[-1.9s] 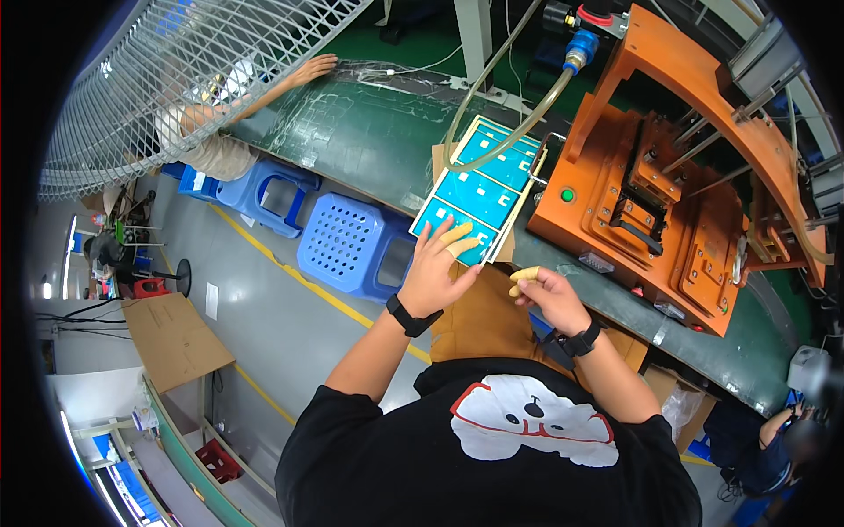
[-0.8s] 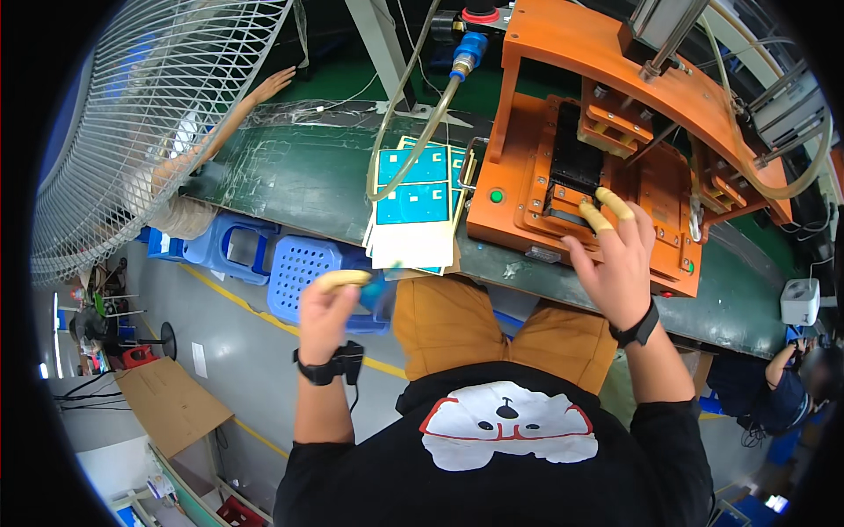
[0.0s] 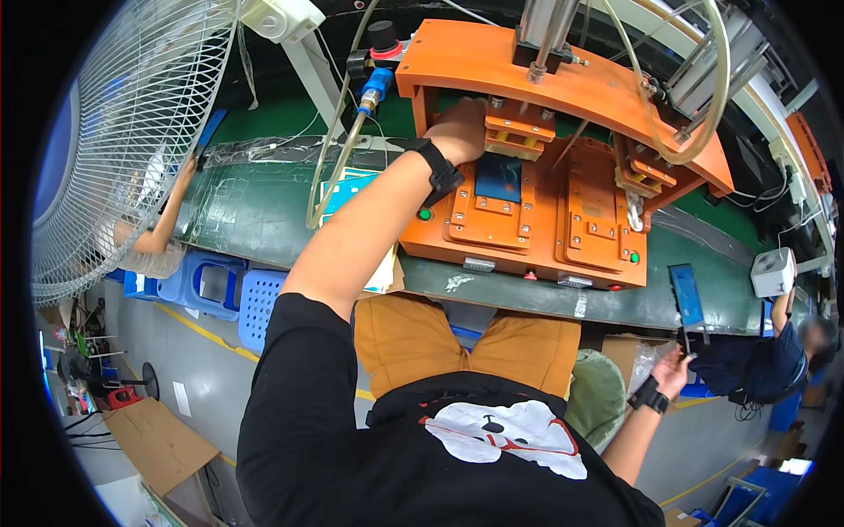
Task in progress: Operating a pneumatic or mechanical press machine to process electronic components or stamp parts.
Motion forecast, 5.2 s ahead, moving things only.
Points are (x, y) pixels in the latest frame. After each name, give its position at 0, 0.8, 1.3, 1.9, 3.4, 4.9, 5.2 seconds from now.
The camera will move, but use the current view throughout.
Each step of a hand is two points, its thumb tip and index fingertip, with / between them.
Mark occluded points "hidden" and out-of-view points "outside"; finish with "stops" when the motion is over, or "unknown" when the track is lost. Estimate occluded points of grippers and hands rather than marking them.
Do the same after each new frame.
black phone housing frame: (687, 306) (654, 265) stops
left hand: (478, 127)/(483, 118) (492, 134)/(493, 116) (429, 225)/(445, 209) (286, 140)/(288, 143) (245, 223)/(235, 227) (399, 202)/(401, 177) (405, 209)/(406, 180)
right hand: (689, 357)/(686, 348) (644, 314)/(638, 314) (647, 317)/(643, 317) (651, 318)/(645, 319) (637, 317)/(636, 317) (588, 151)/(596, 149) (587, 146)/(594, 145)

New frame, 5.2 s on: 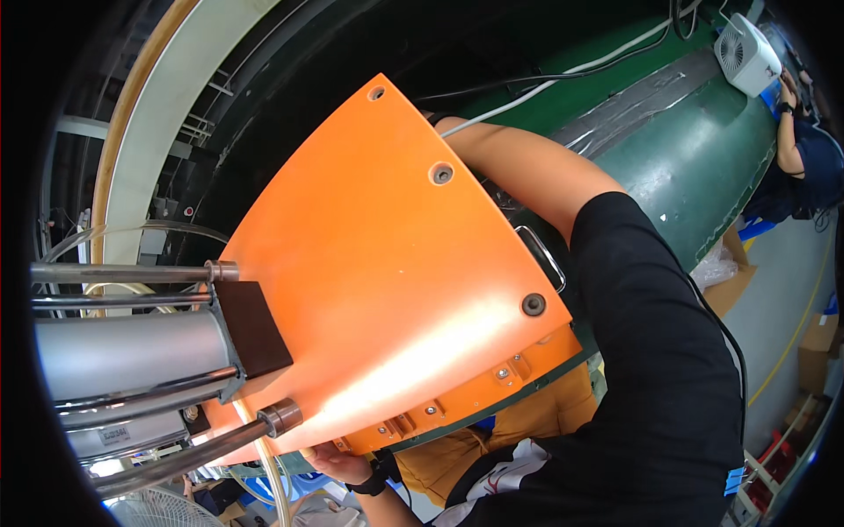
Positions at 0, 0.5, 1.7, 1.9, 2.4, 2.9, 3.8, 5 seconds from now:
black phone housing frame: hidden hidden (609, 68) (641, 117) (605, 361) (399, 433) (343, 411) (345, 411)
left hand: (310, 461)/(301, 419) (318, 446)/(314, 420) (328, 433)/(314, 408) (330, 432)/(309, 409) (470, 501)/(452, 488) (432, 480)/(397, 469) (371, 437)/(326, 405) (359, 427)/(337, 418)
right hand: (432, 143)/(441, 128) (455, 125)/(462, 116) (617, 64)/(632, 78) (678, 139)/(684, 157) (579, 435)/(571, 435) (424, 458)/(426, 461) (467, 443)/(466, 433) (401, 468)/(397, 455)

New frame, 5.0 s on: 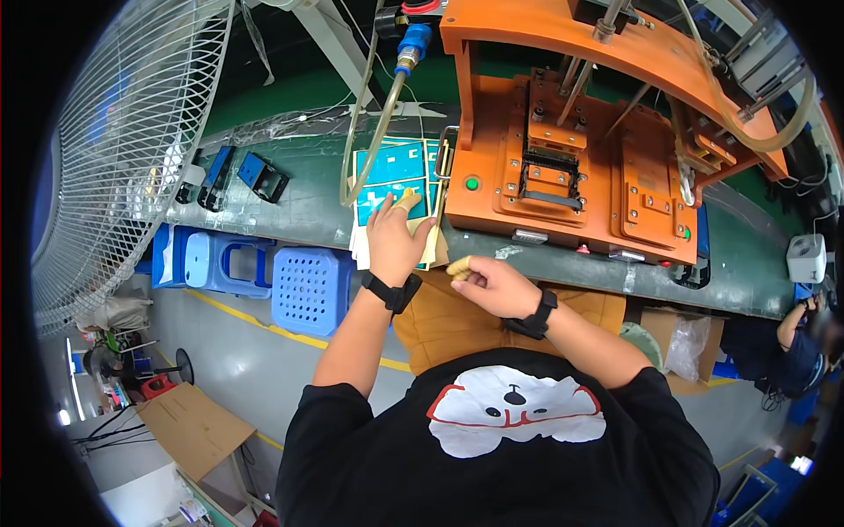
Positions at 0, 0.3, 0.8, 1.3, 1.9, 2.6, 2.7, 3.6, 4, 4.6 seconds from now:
black phone housing frame: (551, 171) (551, 171) (551, 171) (565, 154) (736, 274) (716, 251) stops
black phone housing frame: hidden hidden hidden hidden hidden hidden hidden hidden (748, 202) (657, 340)
blue adhesive film: (390, 200) (391, 198) (275, 192) (472, 246) (532, 137) (530, 129) (530, 128) (542, 142) (553, 130) (553, 130)
left hand: (433, 221)/(417, 198) (423, 208)/(411, 196) (239, 195)/(245, 196) (427, 232)/(427, 224) (504, 91)/(509, 72) (511, 81)/(516, 61) (511, 81)/(516, 61) (526, 104)/(526, 81) (521, 134)/(526, 110) (291, 189)/(295, 184)
right hand: (456, 287)/(454, 274) (430, 279)/(430, 256) (440, 280)/(434, 252) (583, 197)/(587, 193) (732, 332)/(728, 317) (723, 285)/(713, 289) (727, 261)/(717, 265) (709, 146)/(713, 143) (748, 229)/(750, 221) (615, 354)/(618, 340)

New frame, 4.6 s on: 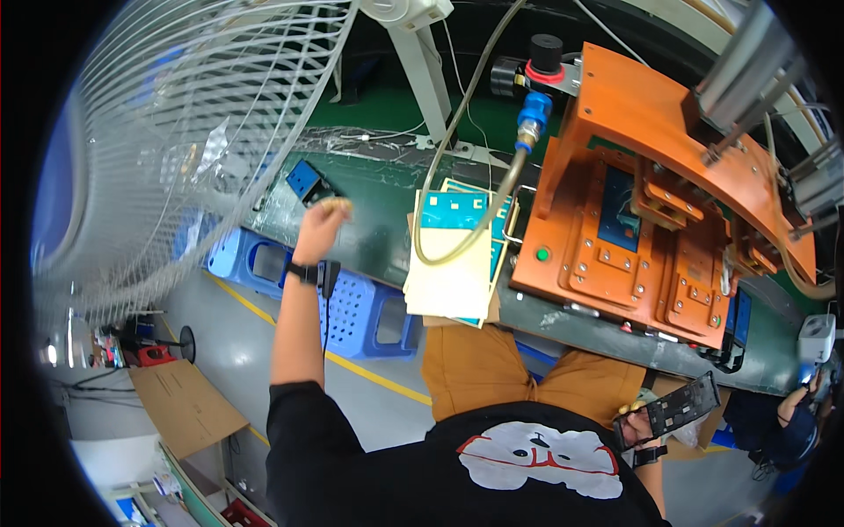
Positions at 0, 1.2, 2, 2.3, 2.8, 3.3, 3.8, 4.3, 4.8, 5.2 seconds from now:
black phone housing frame: (670, 410) (656, 409) (652, 406) (644, 396) (642, 302) (628, 227) (622, 247) stops
black phone housing frame with blue film: hidden (364, 131) (360, 180) stops
left hand: (344, 210)/(349, 206) (361, 169)/(356, 157) (504, 387)/(510, 371) (583, 463)/(629, 428) (592, 355)/(616, 325) (577, 269)/(604, 234) (583, 301)/(603, 229) (535, 298)/(533, 255) (476, 314)/(474, 288) (456, 291)/(457, 284)
right hand: (629, 419)/(634, 405) (617, 408)/(614, 404) (589, 422)/(583, 411) (585, 425)/(583, 410) (578, 380)/(564, 366) (586, 407)/(575, 394) (581, 377)/(578, 360) (569, 366)/(565, 348) (553, 363)/(547, 347) (552, 357)/(542, 341)

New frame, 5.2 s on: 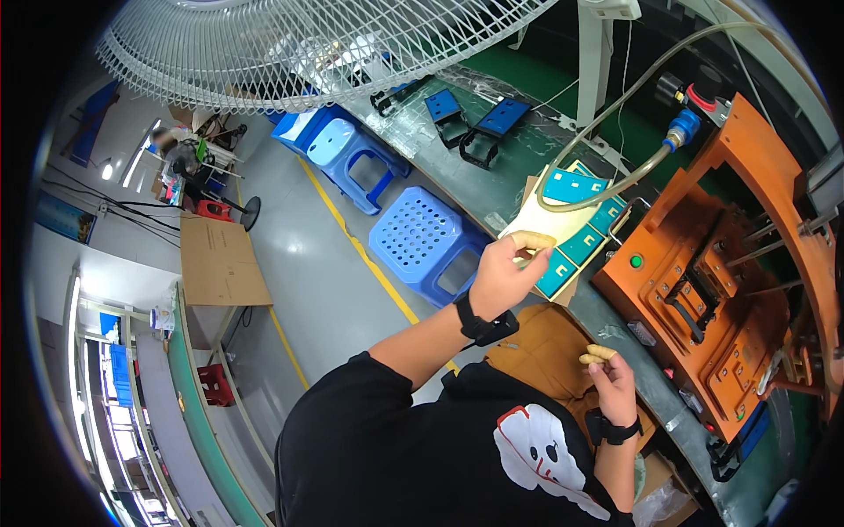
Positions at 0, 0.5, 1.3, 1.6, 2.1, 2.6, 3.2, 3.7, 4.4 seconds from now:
black phone housing frame: (696, 298) (696, 298) (696, 298) (696, 298) (696, 298) (722, 279) (756, 484) (758, 453) (758, 453)
blue adhesive film: (575, 188) (591, 303) (648, 360) (643, 378) (619, 367) (595, 355) (657, 248) (659, 233) (625, 252)
pale yellow backing sheet: (553, 219) (572, 343) (622, 362) (629, 422) (596, 478) (593, 469) stops
left hand: (546, 257)/(550, 252) (571, 443)/(591, 424) (626, 393)/(638, 383) (632, 360)/(641, 356) (623, 370)/(635, 360) (599, 335)/(618, 328) (685, 214)/(691, 202) (692, 203)/(696, 192) (677, 208)/(678, 197)
right hand: (592, 367)/(590, 349) (617, 354)/(598, 335) (620, 405)/(624, 402) (646, 447)/(648, 440) (616, 497)/(618, 503) (684, 325)/(690, 328) (717, 520)/(723, 509) (751, 468)/(738, 478) (772, 312)/(771, 322)

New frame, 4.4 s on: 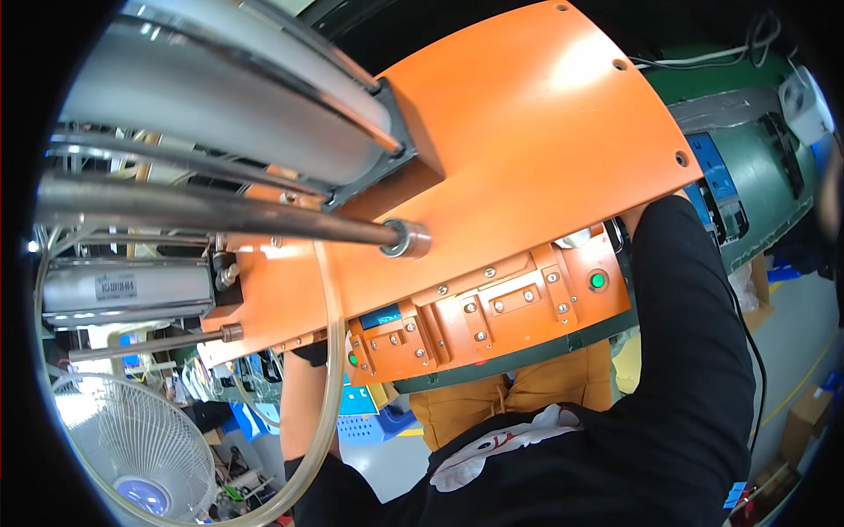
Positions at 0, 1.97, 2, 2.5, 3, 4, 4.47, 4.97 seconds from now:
black phone housing frame: hidden (379, 334) (378, 334) (373, 338) (373, 338) (373, 335) (579, 343) (763, 177)
blue adhesive film: (356, 399) (356, 399) (356, 399) (356, 399) (356, 399) (359, 431) (390, 347) (375, 256)
left hand: (343, 268)/(339, 254) (396, 368)/(382, 317) (398, 370)/(382, 318) (377, 387)/(354, 362) (396, 399)/(371, 385) (359, 448)/(355, 445) (354, 310)/(342, 295) (333, 232)/(320, 216)
right hand: (551, 102)/(565, 105) (509, 390)/(503, 373) (507, 390)/(502, 373) (467, 399)/(464, 386) (403, 393)/(407, 394) (402, 368)/(380, 358) (702, 370)/(688, 339) (780, 221)/(770, 212)

